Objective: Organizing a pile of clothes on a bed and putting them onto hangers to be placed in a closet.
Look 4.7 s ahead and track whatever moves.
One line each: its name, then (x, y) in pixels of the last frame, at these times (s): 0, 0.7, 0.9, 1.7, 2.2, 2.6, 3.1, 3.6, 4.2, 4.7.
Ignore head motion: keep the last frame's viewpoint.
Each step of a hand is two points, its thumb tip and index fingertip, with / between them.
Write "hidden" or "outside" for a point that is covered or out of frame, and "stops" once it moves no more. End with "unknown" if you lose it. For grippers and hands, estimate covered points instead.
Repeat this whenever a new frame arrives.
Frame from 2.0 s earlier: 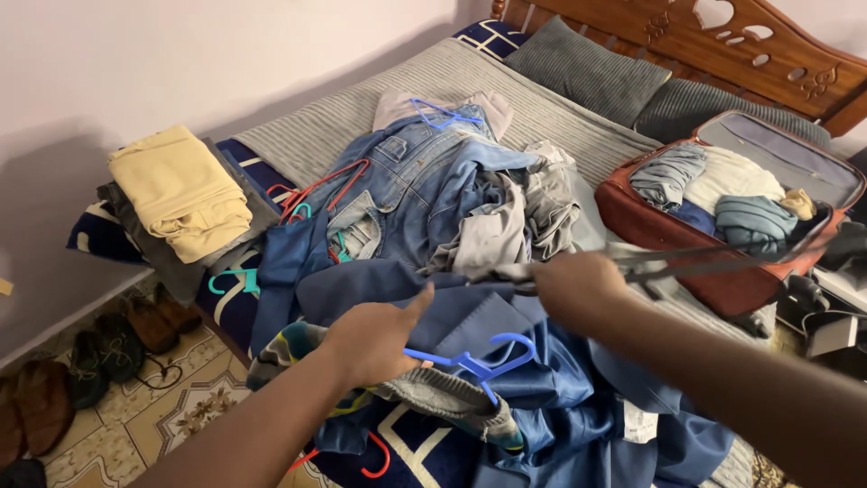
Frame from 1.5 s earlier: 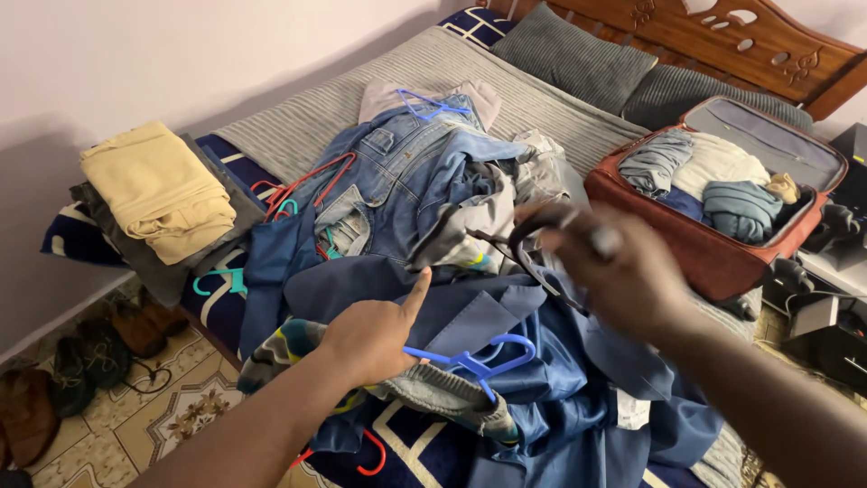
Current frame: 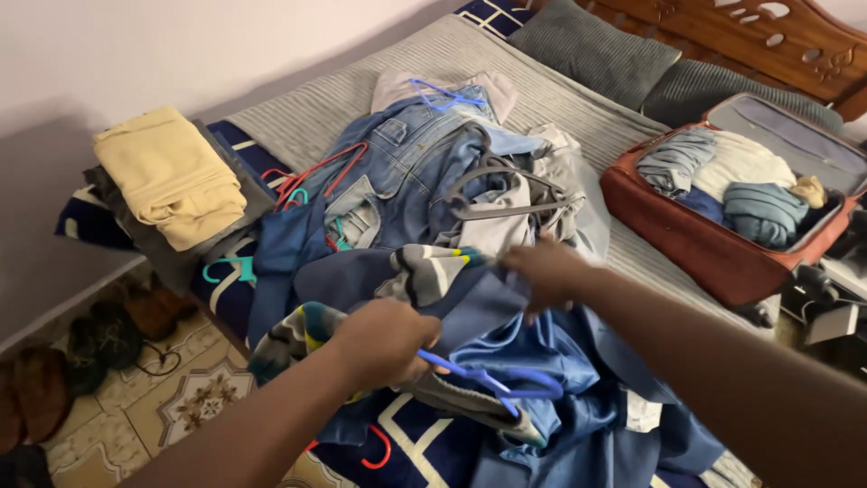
blue blazer: (535, 355) (535, 332) (558, 386) (544, 270) (585, 368) (591, 274) (527, 239) (550, 268) (543, 259) (558, 268)
striped gray sweater: (427, 393) (440, 353) (427, 323) (461, 371) (426, 290) (379, 287) (365, 276) (372, 294) (357, 278) (348, 291)
blue plastic hanger: (488, 381) (502, 292) (480, 230) (558, 282) (497, 59) (443, 93) (434, 34) (456, 18) outside outside
left hand: (431, 367)/(419, 344) (420, 265)/(408, 237) (396, 228)/(378, 198) (487, 264)/(460, 119) (403, 79)/(378, 56) (373, 111)/(343, 92) (335, 75)/(309, 57) (342, 60)/(326, 27) (348, 50)/(330, 32) (360, 54)/(343, 37)
right hand: (532, 303)/(500, 254) (486, 267)/(467, 192) (536, 254)/(539, 209) (480, 172)/(498, 148) (592, 202)/(582, 191) (722, 152)/(707, 156) (577, 335)/(571, 314) (648, 140)/(613, 160) (680, 153)/(697, 158) (722, 117)/(678, 132)

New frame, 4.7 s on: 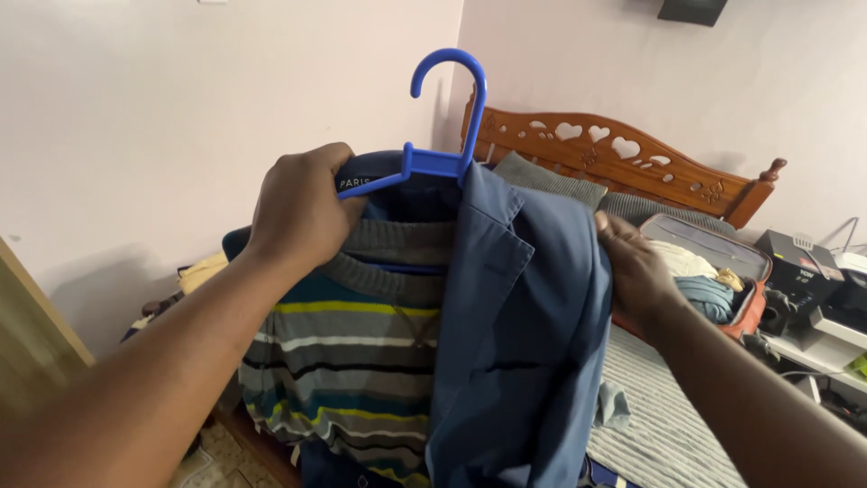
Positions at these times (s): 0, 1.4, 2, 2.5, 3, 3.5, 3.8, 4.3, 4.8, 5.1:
blue blazer: (515, 339) (527, 363) (567, 349) (584, 359) (534, 341) (495, 323) (490, 315) (489, 364) (529, 373) (476, 384)
striped gray sweater: (352, 366) (361, 385) (395, 363) (418, 354) (430, 294) (490, 234) (499, 210) (466, 275) (487, 317) (472, 281)
blue plastic hanger: (435, 163) (459, 211) (557, 183) (579, 191) (625, 113) (619, 93) (603, 75) (574, 93) (545, 138) (517, 135)
left hand: (362, 198)/(351, 189) (367, 190)/(366, 190) (353, 163)/(346, 156) (321, 135)/(324, 98) (346, 288)/(330, 263) (387, 388)/(377, 376) (441, 384)/(426, 380) (435, 138)/(437, 126) (476, 208)/(450, 155) (462, 181)/(436, 118)
right hand: (601, 223)/(577, 234) (475, 257)/(505, 234) (575, 223)/(600, 238) (600, 240)/(628, 249) (629, 164)/(652, 184) (622, 147)/(649, 163) (604, 134)/(634, 141) (586, 159)/(619, 143) (570, 180)/(597, 171) (562, 225)/(587, 166)

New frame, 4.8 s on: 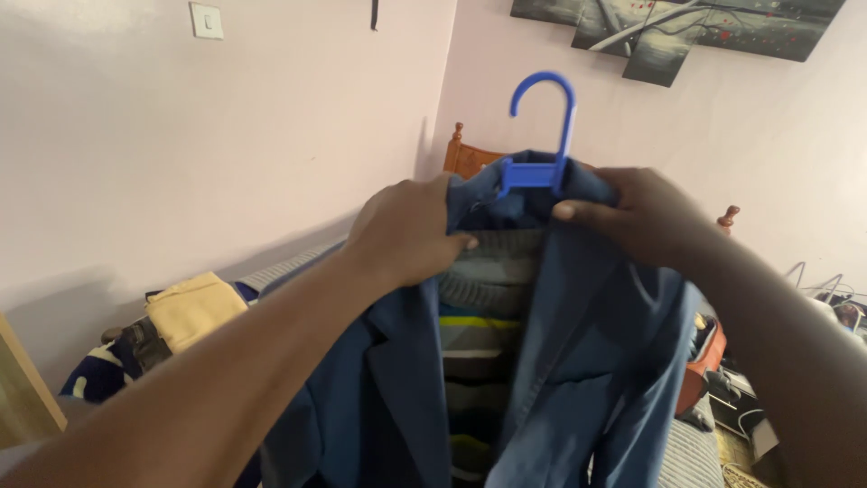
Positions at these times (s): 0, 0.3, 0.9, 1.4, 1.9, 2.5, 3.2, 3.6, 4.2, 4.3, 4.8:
blue blazer: (522, 393) (470, 407) outside (523, 446) outside (483, 474) (541, 476) (544, 482) (541, 473) (539, 475) (540, 487)
striped gray sweater: (481, 339) (466, 304) (411, 425) (449, 401) (524, 390) (544, 407) (600, 415) stops
blue plastic hanger: (531, 175) (505, 171) (511, 230) (516, 282) (599, 303) (606, 357) (619, 362) hidden hidden hidden hidden
left hand: (473, 235)/(448, 188) (459, 211)/(435, 154) (371, 267)/(357, 246) (470, 298)/(459, 278) (540, 334)/(538, 283) outside/(494, 463) outside/(533, 476) outside outside outside outside
right hand: (555, 212)/(577, 205) (549, 253)/(568, 201) (589, 348)/(598, 355) (590, 382)/(594, 370) (633, 346)/(658, 340) (626, 412)/(649, 411) (608, 463)/(628, 432) outside outside outside outside

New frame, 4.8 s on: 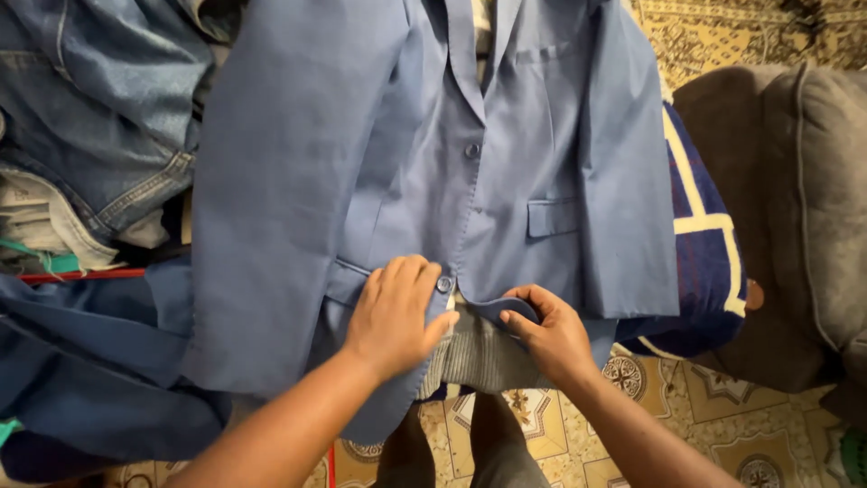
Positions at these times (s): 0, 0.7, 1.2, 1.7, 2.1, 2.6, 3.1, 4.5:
blue blazer: (454, 176) (434, 179) (436, 173) (438, 178) (439, 167) (439, 161) (440, 163) (448, 166)
left hand: (453, 321)/(434, 271) (442, 347)/(422, 278) (444, 343)/(423, 282) (446, 280)/(434, 266) (434, 233)/(421, 233) (438, 241)/(426, 240) (440, 233)/(429, 239) (459, 243)/(453, 249)
right hand: (504, 316)/(503, 305) (472, 333)/(472, 311) (467, 339)/(472, 320) (506, 225)/(507, 240) (488, 264)/(502, 269) (464, 277)/(471, 263) (485, 351)/(480, 329) (470, 254)/(487, 277)

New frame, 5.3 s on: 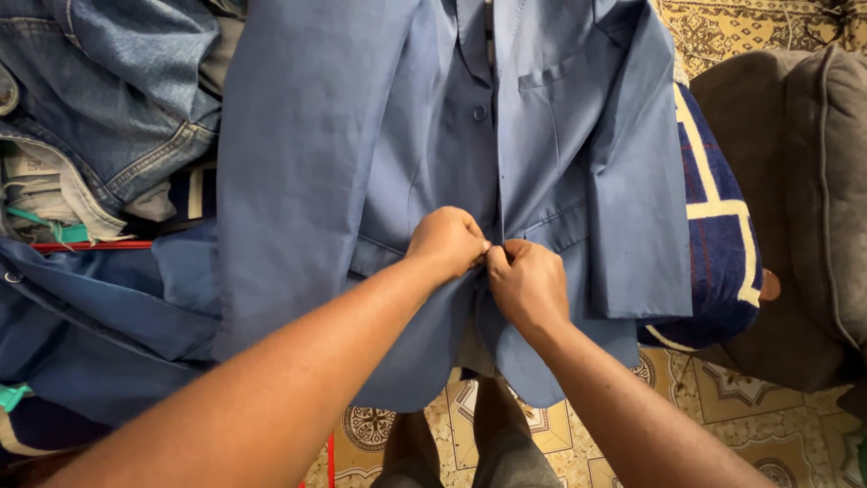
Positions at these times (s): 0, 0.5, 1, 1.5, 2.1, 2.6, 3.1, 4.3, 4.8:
left hand: (486, 244)/(479, 251) (484, 261)/(476, 255) (475, 252)/(466, 251) (481, 244)/(474, 259) (475, 238)/(481, 243) (490, 234)/(469, 246) (481, 227)/(463, 248) (480, 255)/(468, 251) (489, 244)/(471, 250)
right hand: (495, 247)/(502, 266) (498, 245)/(511, 238) (492, 254)/(485, 260) (498, 244)/(490, 253) (489, 241)/(493, 255) (481, 244)/(491, 259) (481, 248)/(495, 261) (493, 242)/(494, 267) (512, 235)/(514, 241)

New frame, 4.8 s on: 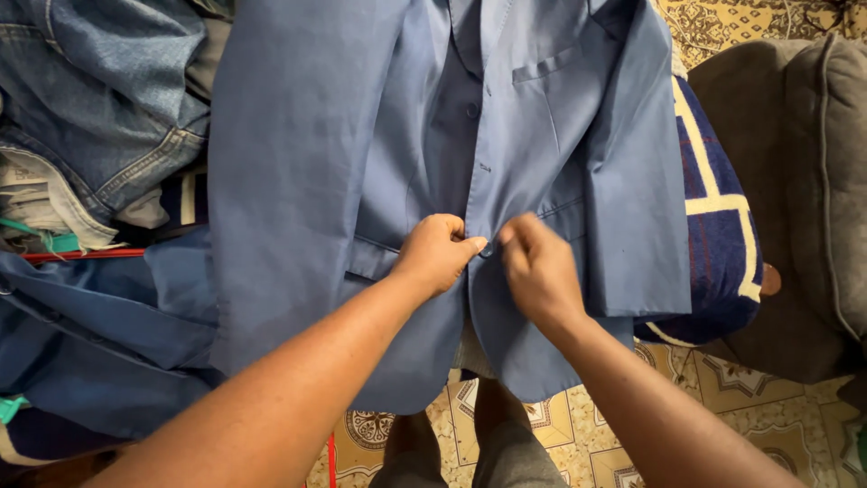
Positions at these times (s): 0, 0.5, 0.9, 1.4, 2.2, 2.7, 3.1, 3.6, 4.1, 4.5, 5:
blue blazer: (461, 160) (452, 159) (441, 163) (443, 163) (439, 168) (441, 167) (437, 161) (440, 157) (443, 157) (444, 163) (444, 169)
left hand: (484, 242)/(466, 247) (493, 220)/(485, 224) (469, 183)/(473, 155) (447, 116)/(453, 112) (446, 114)/(441, 119) (461, 121)/(454, 136) (458, 116)/(451, 115) (471, 103)/(446, 118) (456, 98)/(446, 116) (463, 121)/(449, 119) (451, 121)/(448, 119)
right hand: (506, 233)/(509, 238) (506, 178)/(505, 180) (479, 163)/(491, 175) (481, 88)/(494, 88) (458, 147)/(459, 154) (473, 118)/(470, 122) (473, 111)/(468, 119) (468, 107)/(466, 121) (466, 108)/(461, 130) (469, 107)/(471, 128) (468, 104)/(472, 133)

